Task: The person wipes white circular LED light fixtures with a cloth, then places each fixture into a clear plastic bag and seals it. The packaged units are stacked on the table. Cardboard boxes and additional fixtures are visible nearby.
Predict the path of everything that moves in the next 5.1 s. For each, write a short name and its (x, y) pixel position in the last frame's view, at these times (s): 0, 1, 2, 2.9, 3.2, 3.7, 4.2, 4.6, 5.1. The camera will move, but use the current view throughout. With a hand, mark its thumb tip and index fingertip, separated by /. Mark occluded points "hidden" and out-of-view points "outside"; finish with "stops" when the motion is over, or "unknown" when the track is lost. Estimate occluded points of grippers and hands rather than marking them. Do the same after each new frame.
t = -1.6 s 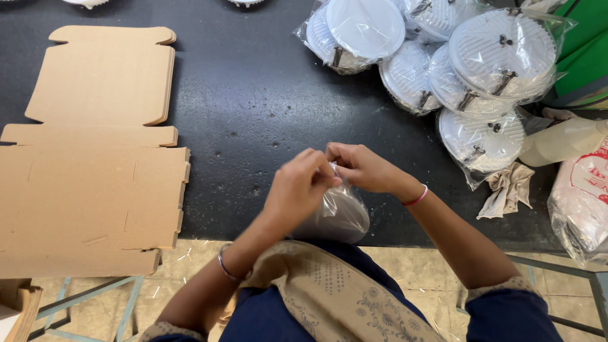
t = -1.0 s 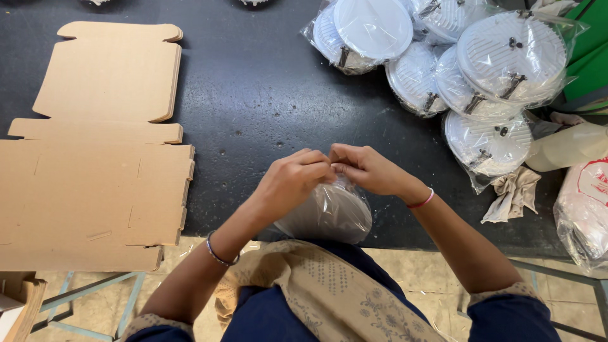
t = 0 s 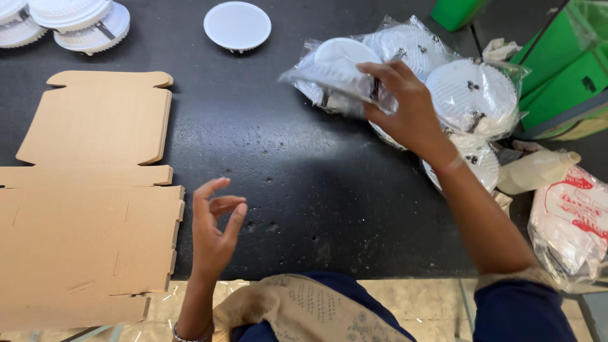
round white LED fixture in clear bag: (340, 81) (353, 71) stops
round white LED fixture: (237, 26) (237, 26) (274, 155) (313, 207) (318, 206) stops
off-white wiping cloth: (502, 201) (502, 201) (502, 201) (490, 219) (356, 196) (314, 164) (327, 209) (310, 228) (347, 196)
left hand: (243, 206)/(223, 181) (226, 227)/(212, 214) (214, 231)/(208, 222) (260, 218)/(258, 208) (279, 221)/(272, 206) (289, 220)/(281, 197) (288, 222)/(281, 196) stops
right hand: (368, 110)/(366, 72) (266, 82)/(264, 70) (304, 173)/(313, 158) (498, 206)/(504, 199) (361, 202)/(359, 193) (321, 188)/(308, 169) (330, 228)/(315, 217) (321, 243)/(303, 234) (347, 214)/(334, 197)

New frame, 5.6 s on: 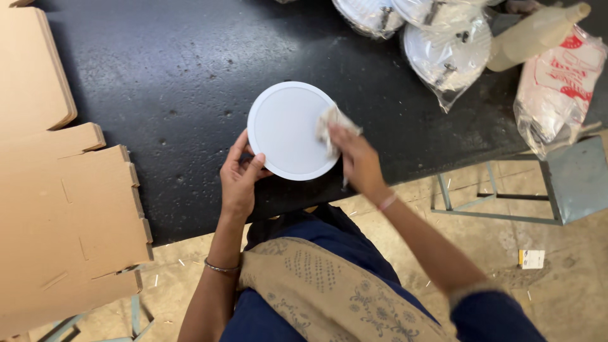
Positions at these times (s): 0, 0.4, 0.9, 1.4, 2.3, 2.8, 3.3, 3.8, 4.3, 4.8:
round white LED fixture: (295, 130) (286, 126) (308, 115) stops
off-white wiping cloth: (333, 129) (415, 103) (478, 99) stops
clear plastic bag: hidden hidden hidden hidden hidden (561, 131) (596, 149) (568, 145) (593, 152) (543, 148)
left hand: (263, 157)/(251, 131) (262, 157)/(249, 135) (295, 136)/(278, 112) (470, 142)/(481, 126) (511, 135)/(530, 121) (513, 135)/(519, 126) (510, 134)/(517, 126) (564, 157)/(576, 112) (597, 148)/(578, 138) (570, 127)/(551, 124)
right hand: (345, 147)/(328, 129) (434, 124)/(439, 99) (525, 140)/(531, 128) (525, 117)/(529, 109) (549, 139)/(555, 141) (558, 143)/(560, 141) outside (601, 179)/(595, 177) (580, 167)/outside (605, 204)/(597, 199)

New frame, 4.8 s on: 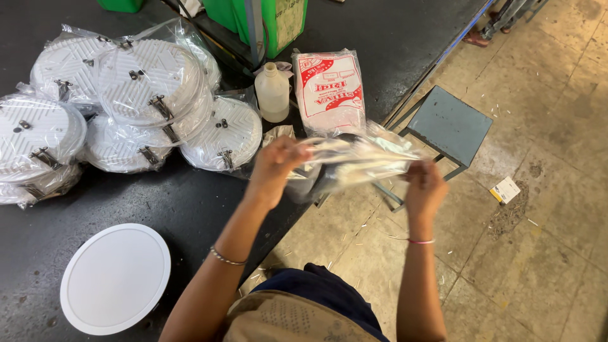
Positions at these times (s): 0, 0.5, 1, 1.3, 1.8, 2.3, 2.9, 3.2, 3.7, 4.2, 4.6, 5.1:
clear plastic bag: (328, 166) (261, 206) (293, 187) (283, 177) (259, 177) (179, 257) outside outside outside outside outside (50, 306)
clear plastic bag: (385, 154) (449, 187) (350, 136) (343, 119) hidden hidden hidden hidden hidden hidden hidden hidden
red-printed packet of plastic bags: (330, 93) (330, 93) (331, 90) (331, 89) (337, 90) (337, 107) stops
left hand: (308, 153)/(299, 157) (308, 172)/(315, 156) (323, 152)/(341, 128) (320, 155)/(330, 127) (199, 146)/(206, 134) (51, 302)/(43, 284) outside outside outside outside outside/(55, 333) (140, 340)/(152, 329)
right hand: (420, 166)/(412, 166) (488, 201)/(491, 192) (334, 122)/(330, 115) (320, 81)/(319, 76) (343, 132)/(345, 128) (256, 199)/(255, 195) outside outside outside outside outside outside

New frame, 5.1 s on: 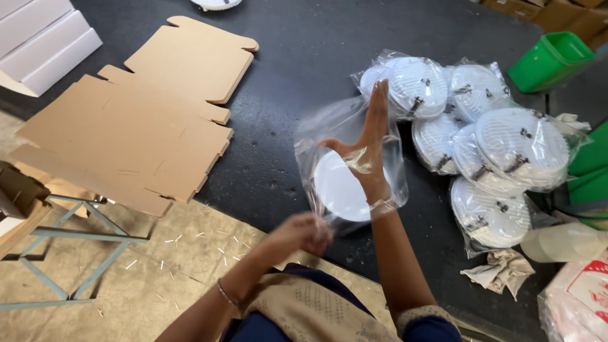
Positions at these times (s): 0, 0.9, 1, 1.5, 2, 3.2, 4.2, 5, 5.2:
round white LED fixture: (349, 185) (349, 185) (349, 185) (349, 185) (357, 172) (335, 179) (332, 161) (331, 145) (327, 143)
clear plastic bag: (350, 161) (283, 95) (270, 96) (270, 100) (279, 103) (314, 121) (321, 145) (326, 151) (323, 147)
left hand: (319, 221)/(322, 224) (278, 105)/(256, 59) (298, 135)/(290, 87) (294, 133)/(305, 107) (314, 122)/(314, 108) (324, 167)/(333, 144) (340, 193)/(351, 171) (308, 156)/(327, 146) (311, 157)/(328, 150)
right hand: (318, 150)/(378, 86) (276, 153)/(313, 101) (277, 149)/(278, 133) (294, 157)/(306, 117) (349, 195)/(352, 177) (366, 198)/(362, 190) (357, 178)/(351, 169) (351, 168)/(352, 159) (350, 163)/(342, 163)

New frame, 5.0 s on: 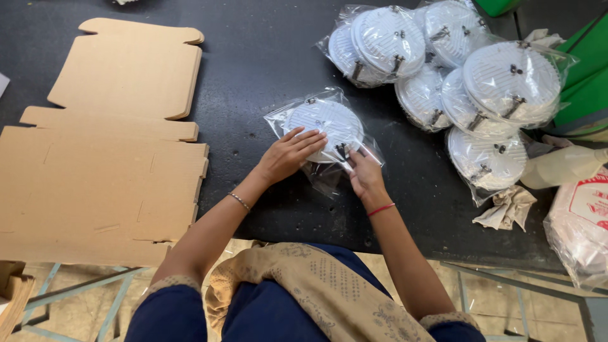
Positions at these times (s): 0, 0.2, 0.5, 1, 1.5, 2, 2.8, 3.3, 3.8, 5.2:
round white LED fixture: (324, 130) (322, 131) (329, 148) (334, 209) (334, 216) (340, 220) (339, 220) (346, 216) (349, 211) (438, 32)
clear plastic bag: (323, 140) (322, 139) (347, 155) (343, 191) (344, 203) (344, 208) (343, 210) (350, 207) (355, 205) (438, 35)
left hand: (307, 152)/(326, 138) (312, 153)/(329, 141) (314, 155)/(321, 133) (321, 182)/(323, 173) (338, 178)/(336, 171) (343, 183)/(347, 173) (346, 191)/(353, 168) (337, 196)/(352, 186) (350, 201)/(345, 187) (260, 197)/(232, 168)
right hand: (352, 150)/(349, 139) (353, 147)/(344, 148) (489, 154)/(473, 137) (363, 179)/(352, 170) (352, 196)/(348, 188) (349, 187)/(345, 179) (347, 187)/(351, 184) (354, 181)/(351, 181) (358, 184)/(348, 177) (412, 72)/(416, 70)

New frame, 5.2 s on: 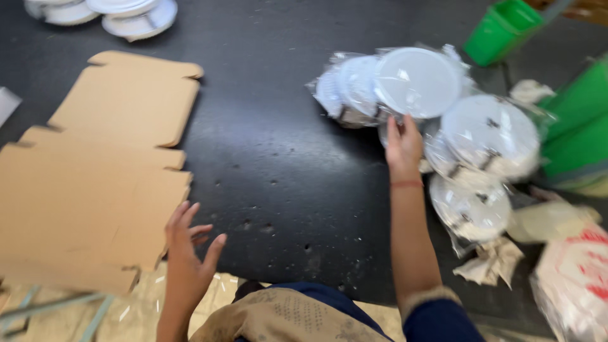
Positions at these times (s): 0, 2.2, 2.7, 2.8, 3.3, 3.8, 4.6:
stack of round white LED fixtures: (140, 18) outside outside (117, 3) (192, 36) (240, 119) (307, 171)
round white LED fixture: (122, 4) outside outside outside (198, 12) (249, 97) (415, 201)
right hand: (391, 118)/(396, 116) outside/(148, 2) outside/(173, 6) outside/(185, 8) (256, 49)/(258, 55) (314, 149)/(311, 151) (449, 242)/(444, 232)

